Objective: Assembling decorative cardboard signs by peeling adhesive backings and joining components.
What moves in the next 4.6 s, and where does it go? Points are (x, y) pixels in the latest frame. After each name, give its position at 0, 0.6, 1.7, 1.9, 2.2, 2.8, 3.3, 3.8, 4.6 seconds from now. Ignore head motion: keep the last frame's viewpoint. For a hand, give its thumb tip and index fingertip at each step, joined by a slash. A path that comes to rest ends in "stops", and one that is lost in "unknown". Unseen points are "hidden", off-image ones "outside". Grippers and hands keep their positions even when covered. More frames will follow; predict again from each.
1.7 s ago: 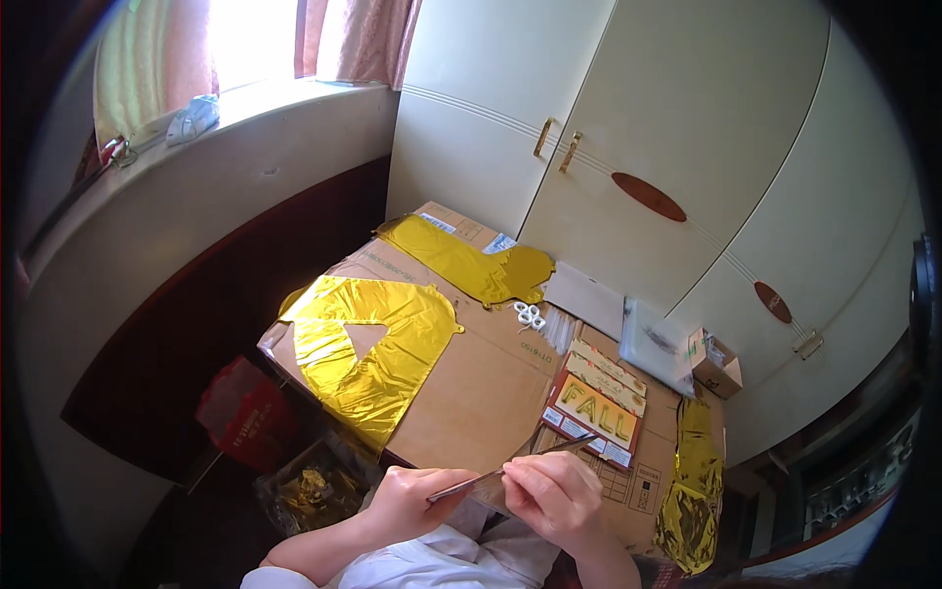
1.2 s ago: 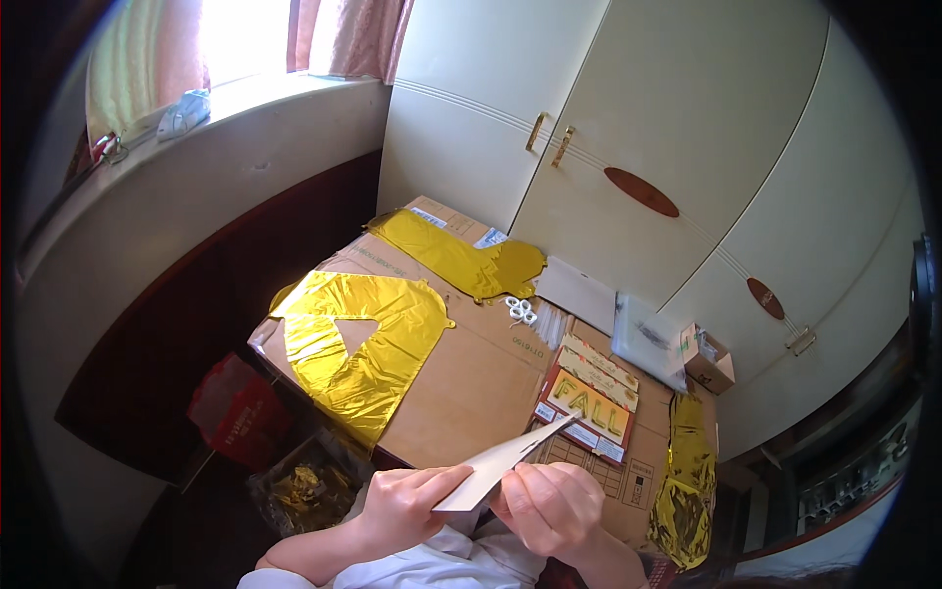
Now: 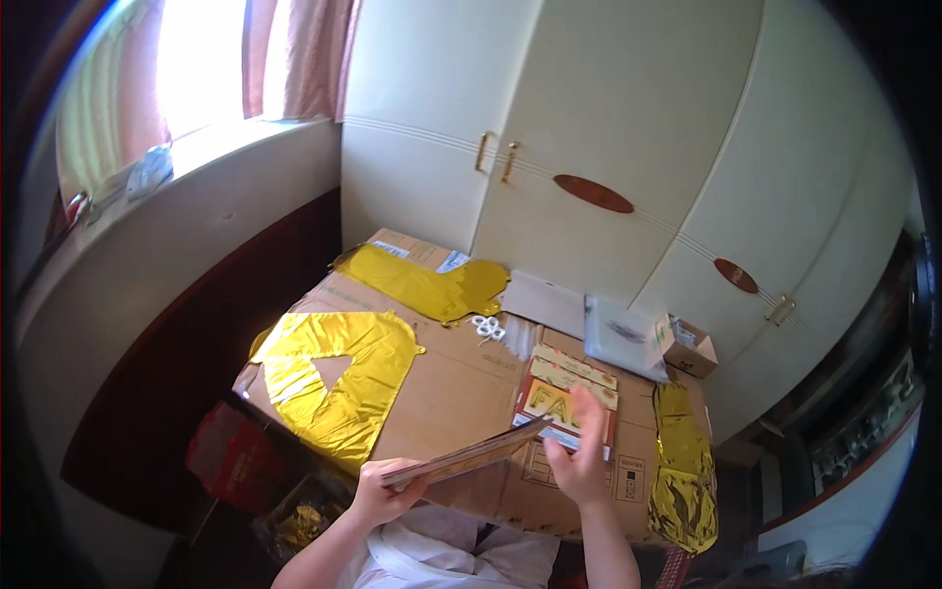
first stack of FALL cards with grey backs: (465, 455) (476, 377) (551, 300) (547, 302) stops
second stack of FALL cards with grey backs: (561, 405) (561, 405) (561, 405) (561, 405) (561, 405) (561, 405) (570, 412) (576, 401) (586, 403)
fanned pile of FALL cards: (571, 374) (571, 374) (571, 374) (571, 374) (571, 374) (571, 374) (573, 372) (586, 347) (589, 382)
left hand: (425, 478)/(426, 468) (449, 393)/(451, 389) (486, 254)/(496, 250) (485, 255)/(495, 253) (483, 256)/(492, 255) (524, 350)/(511, 355) (522, 390)/(513, 387) (520, 384)/(521, 369) (530, 404)/(539, 382)
right hand: (547, 436)/(576, 398) (507, 450)/(517, 412) (551, 307)/(550, 312) (546, 306)/(547, 310) (558, 303)/(553, 307) (603, 407)/(610, 396) (607, 408)/(607, 403) (620, 405)/(630, 393) (633, 415)/(638, 404)

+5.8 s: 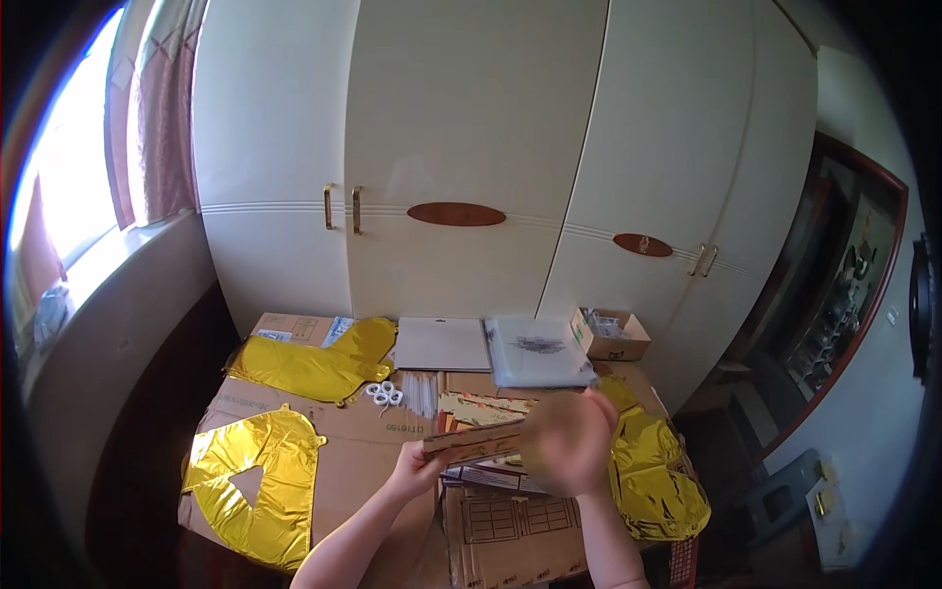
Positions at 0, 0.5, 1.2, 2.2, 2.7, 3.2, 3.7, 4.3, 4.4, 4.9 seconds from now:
second stack of FALL cards with grey backs: (478, 440) (460, 438) (461, 436) (466, 444) (476, 440) (488, 432) (370, 541) outside outside outside
left hand: (450, 453)/(458, 440) (458, 450)/(465, 438) (460, 447)/(465, 430) (462, 451)/(466, 434) (462, 451)/(466, 433) (485, 484)/(501, 466) (335, 577)/(328, 548) outside outside outside
right hand: (553, 425)/(568, 403) (476, 434)/(470, 429) (474, 421)/(471, 419) (477, 427)/(471, 425) (488, 413)/(490, 411) (542, 440)/(530, 424) (429, 558)/(409, 551) outside outside outside

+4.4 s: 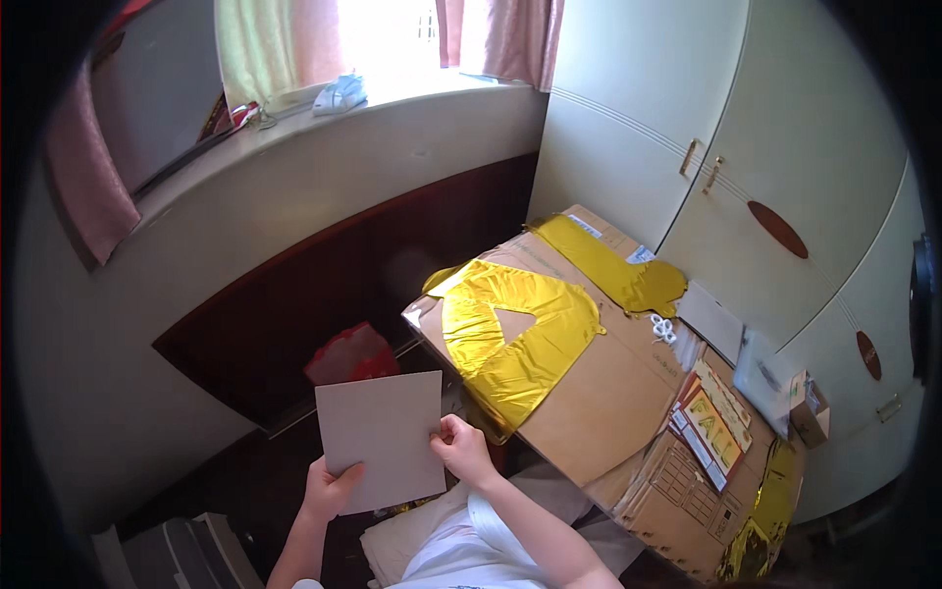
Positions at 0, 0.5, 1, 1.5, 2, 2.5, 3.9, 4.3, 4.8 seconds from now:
second stack of FALL cards with grey backs: (381, 439) (360, 441) (359, 441) (363, 430) (443, 431) (542, 419) (563, 425) stops
left hand: (363, 467)/(363, 455) (341, 465)/(339, 452) (339, 465)/(345, 447) (342, 458)/(346, 440) (414, 464)/(417, 448) (511, 450)/(515, 435) (526, 468)/(521, 437) (526, 455)/(527, 430) (523, 467)/(520, 433)
right hand: (432, 435)/(435, 429) (409, 435)/(407, 422) (416, 435)/(399, 427) (429, 429)/(418, 426) (525, 434)/(511, 437) (605, 478)/(601, 468) (645, 472)/(653, 475) (642, 481)/(644, 477) (650, 477)/(659, 473)

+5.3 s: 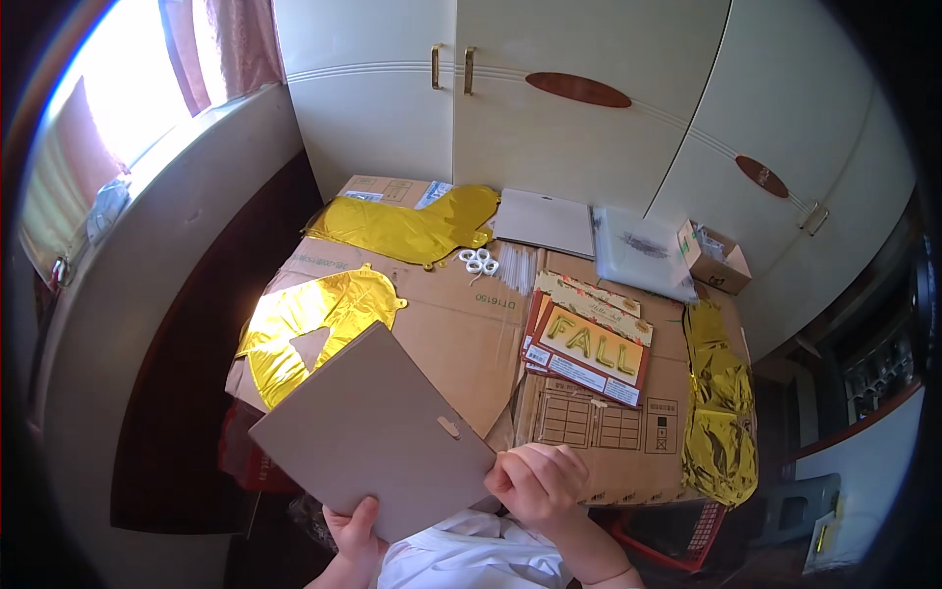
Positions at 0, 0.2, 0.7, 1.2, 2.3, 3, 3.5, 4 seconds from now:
second stack of FALL cards with grey backs: (375, 434) (379, 436) (385, 439) (388, 440) (372, 438) (365, 448) (364, 475) (358, 466)
left hand: (369, 502)/(357, 472) (370, 494)/(360, 469) (368, 490)/(362, 460) (373, 494)/(365, 464) (367, 499)/(347, 467) (363, 508)/(341, 471) (366, 520)/(334, 482) (359, 516)/(328, 475)
right hand: (505, 457)/(506, 460) (504, 461)/(508, 459) (497, 479)/(488, 473) (505, 474)/(505, 468) (501, 462)/(505, 457) (501, 471)/(498, 464) (499, 465)/(495, 460) (498, 473)/(494, 466)

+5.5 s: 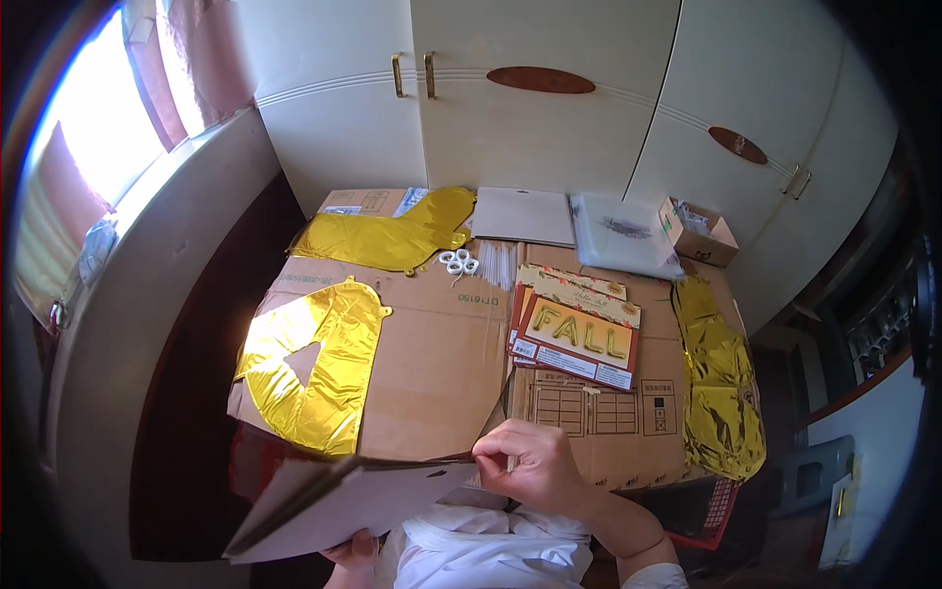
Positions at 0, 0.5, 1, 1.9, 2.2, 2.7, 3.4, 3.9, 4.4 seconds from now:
second stack of FALL cards with grey backs: (353, 504) (342, 485) (360, 457) (376, 454) (382, 456) (387, 454) (398, 455) (402, 449) (394, 448)
right hand: (482, 458)/(477, 454) (477, 456)/(473, 453) (466, 452)/(458, 445) (475, 460)/(471, 454) (476, 459)/(474, 454) (481, 455)/(479, 452) (479, 457)/(471, 449) (483, 448)/(472, 440) (472, 475)/(464, 458)

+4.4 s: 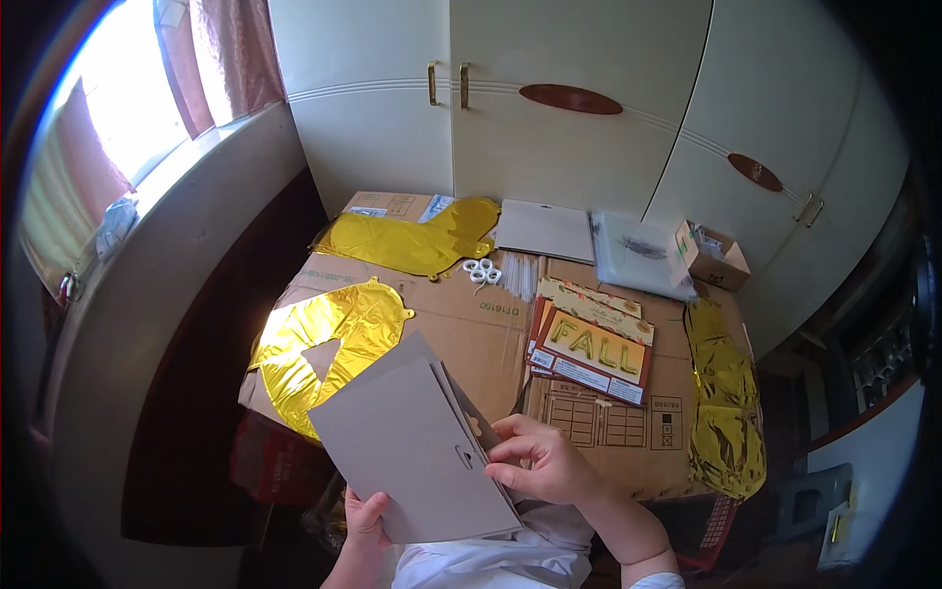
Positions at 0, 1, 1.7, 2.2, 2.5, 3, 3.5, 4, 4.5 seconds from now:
second stack of FALL cards with grey backs: (414, 445) (408, 445) (406, 439) (409, 448) (408, 442) (406, 446) (420, 455) (421, 443) (453, 421)
left hand: (385, 493)/(376, 465) (386, 498)/(368, 470) (391, 496)/(370, 470) (395, 497)/(375, 470) (385, 491)/(365, 464) (388, 497)/(366, 469) (393, 491)/(381, 464) (388, 483)/(372, 458) (420, 456)/(417, 445)
right hand: (491, 474)/(483, 459) (499, 449)/(494, 441) (492, 454)/(494, 442) (500, 441)/(502, 438) (509, 443)/(512, 438) (501, 454)/(500, 448) (506, 467)/(503, 465) (523, 451)/(525, 446) (509, 443)/(526, 377)

